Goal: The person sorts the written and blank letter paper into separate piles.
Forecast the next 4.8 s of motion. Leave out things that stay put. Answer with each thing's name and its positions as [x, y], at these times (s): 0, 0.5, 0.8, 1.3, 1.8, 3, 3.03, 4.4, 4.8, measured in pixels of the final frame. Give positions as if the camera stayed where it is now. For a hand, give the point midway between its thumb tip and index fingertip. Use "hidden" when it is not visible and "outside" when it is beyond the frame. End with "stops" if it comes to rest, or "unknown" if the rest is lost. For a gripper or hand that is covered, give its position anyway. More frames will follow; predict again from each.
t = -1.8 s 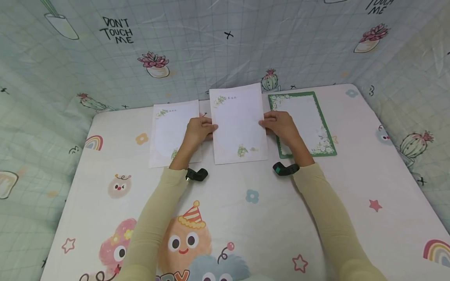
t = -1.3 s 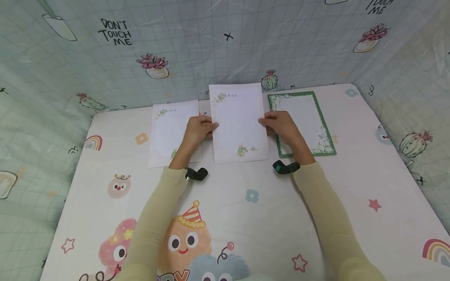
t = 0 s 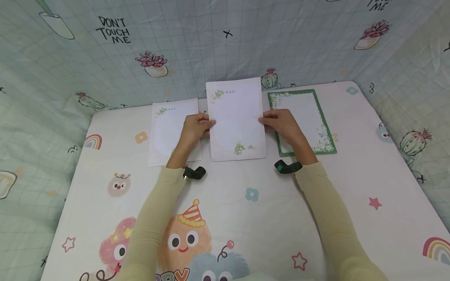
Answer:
white letter paper with green floral corners and writing: [236, 120] [234, 121] [232, 122] [229, 121] [227, 121] [219, 118] [219, 118] [202, 122] [196, 122]
left hand: [212, 121] [209, 123] [208, 126] [206, 125] [203, 125] [194, 123] [194, 123] [178, 128] [173, 128]
right hand: [259, 119] [256, 119] [255, 120] [252, 120] [250, 120] [243, 116] [242, 116] [225, 120] [220, 120]

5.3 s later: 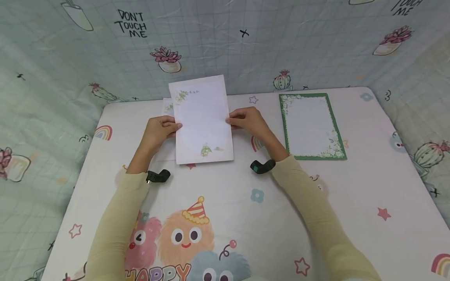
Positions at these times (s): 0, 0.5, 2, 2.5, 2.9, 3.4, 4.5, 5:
white letter paper with green floral corners and writing: [202, 121] [195, 121] [183, 123] [182, 124] [182, 125] stops
left hand: [178, 124] [172, 122] [156, 121] [155, 122] [156, 122] [156, 123] [156, 125] [157, 126]
right hand: [226, 120] [219, 121] [207, 120] [205, 121] stops

